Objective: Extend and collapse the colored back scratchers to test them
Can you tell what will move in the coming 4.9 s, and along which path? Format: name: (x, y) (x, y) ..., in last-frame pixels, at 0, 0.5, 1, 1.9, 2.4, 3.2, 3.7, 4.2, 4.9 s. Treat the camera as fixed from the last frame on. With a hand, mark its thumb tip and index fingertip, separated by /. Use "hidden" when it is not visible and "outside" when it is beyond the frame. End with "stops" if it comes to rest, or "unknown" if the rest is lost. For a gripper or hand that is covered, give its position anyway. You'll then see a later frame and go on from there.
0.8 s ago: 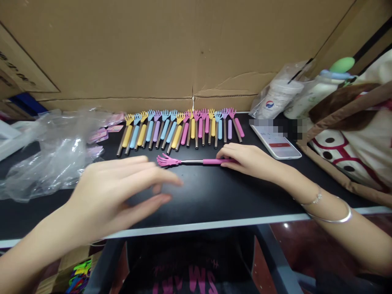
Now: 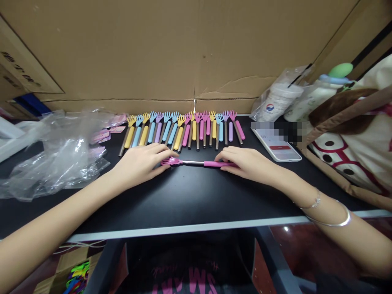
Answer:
right hand: (223, 166)/(219, 164) (224, 164)/(220, 163) (228, 163)/(226, 161) (228, 162)/(227, 161) (227, 162)/(226, 161) (229, 163)/(227, 161) (228, 163)/(226, 161) (228, 163)/(226, 162) (214, 166)/(214, 165)

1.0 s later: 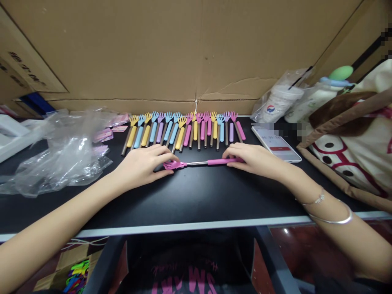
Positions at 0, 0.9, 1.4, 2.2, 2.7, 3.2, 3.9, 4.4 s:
left hand: (173, 168)/(176, 161) (176, 165)/(177, 162) (174, 165)/(177, 161) (174, 166)/(177, 161) (175, 165)/(178, 161) (175, 165)/(178, 161) (179, 163)/(178, 160) (183, 159)/(182, 157)
right hand: (229, 163)/(227, 161) (229, 162)/(228, 161) (228, 163)/(227, 161) (230, 163)/(228, 161) (229, 163)/(227, 161) (229, 163)/(227, 162) (215, 166)/(215, 164) (211, 161)/(212, 159)

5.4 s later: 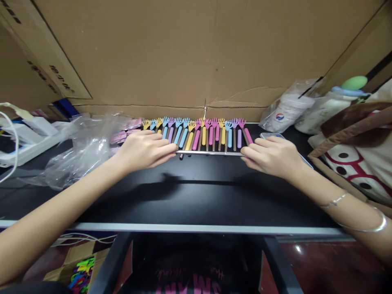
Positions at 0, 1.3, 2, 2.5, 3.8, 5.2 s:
pink telescopic back scratcher: (209, 153) (204, 148) (205, 145) (208, 141) (211, 132) (211, 151)
left hand: (175, 152)/(167, 150) (143, 144)/(143, 148) (142, 144)/(137, 145) (134, 142)/(129, 138) (119, 129)/(118, 125) (191, 147)/(185, 148)
right hand: (242, 154)/(251, 155) (256, 152)/(256, 149) (266, 147)/(266, 144) (280, 144)/(282, 143) (315, 131)/(323, 129) (236, 149)/(243, 153)

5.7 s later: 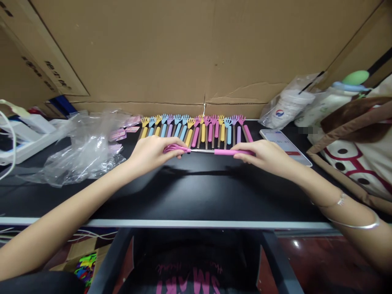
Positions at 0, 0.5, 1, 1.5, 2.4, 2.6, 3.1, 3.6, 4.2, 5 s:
pink telescopic back scratcher: (210, 151) (214, 136) (204, 132) (199, 136) (195, 126) (202, 124) (184, 128) (190, 127) (197, 120) (194, 128)
left hand: (185, 151)/(184, 148) (154, 136)/(154, 135) (107, 135)/(111, 134) (93, 136)/(96, 138) (74, 119)/(72, 122) (78, 123)/(78, 122) (72, 128)/(66, 119) (74, 125)/(75, 120) (86, 116)/(77, 113) (87, 124)/(83, 120)
right hand: (234, 156)/(232, 155) (277, 140)/(272, 138) (305, 138)/(301, 134) (316, 142)/(312, 138) (323, 134)/(327, 124) (336, 121)/(342, 120) (307, 127)/(320, 126) (322, 129)/(340, 125) (325, 109)/(339, 122) (309, 122)/(325, 130)

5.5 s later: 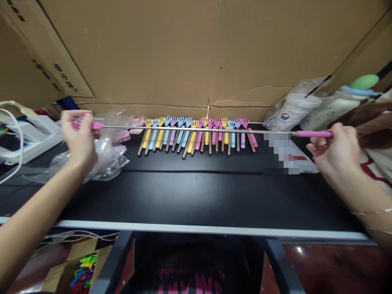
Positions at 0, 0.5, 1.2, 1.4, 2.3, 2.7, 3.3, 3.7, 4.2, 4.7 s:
pink telescopic back scratcher: (201, 130) (215, 133) (214, 151) (216, 152) (211, 143) (208, 136) (207, 138) (217, 136) (217, 150) (221, 139)
left hand: (94, 116)/(86, 114) (154, 131)/(145, 123) (189, 151)/(181, 143) (192, 153)/(187, 146) (150, 140)/(144, 144) (103, 135)/(103, 142) (110, 134)/(108, 140) (155, 137)/(151, 141) (203, 153)/(195, 152) (172, 138)/(161, 138)
right hand: (324, 123)/(335, 131) (279, 136)/(294, 134) (237, 157)/(237, 151) (227, 159)/(223, 154) (262, 147)/(265, 146) (308, 145)/(313, 142) (299, 147)/(304, 143) (274, 130)/(284, 136) (214, 150)/(218, 151) (258, 136)/(264, 141)

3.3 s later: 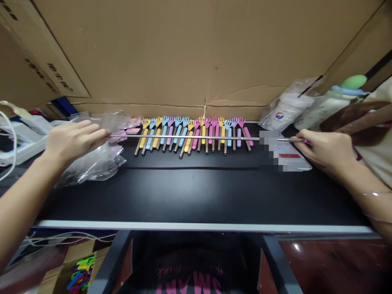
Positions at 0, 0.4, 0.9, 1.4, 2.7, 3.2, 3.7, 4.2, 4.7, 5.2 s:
pink telescopic back scratcher: (203, 137) (213, 136) (213, 149) (217, 138) (212, 133) (219, 150) (221, 153) (209, 137) (208, 135) (213, 136)
left hand: (105, 134)/(104, 140) (151, 137)/(147, 140) (199, 152)/(192, 152) (168, 137)/(157, 137) (122, 129)/(113, 132) (201, 152)/(191, 152) (207, 154)/(194, 153) (108, 133)/(97, 138) (107, 129)/(97, 133) (149, 135)/(135, 136)
right hand: (293, 145)/(297, 142) (268, 129)/(278, 134) (210, 149)/(214, 150) (252, 135)/(258, 139) (298, 130)/(308, 137) (226, 147)/(225, 148) (218, 149)/(218, 155) (300, 141)/(305, 143) (301, 143)/(307, 144) (274, 140)/(282, 143)

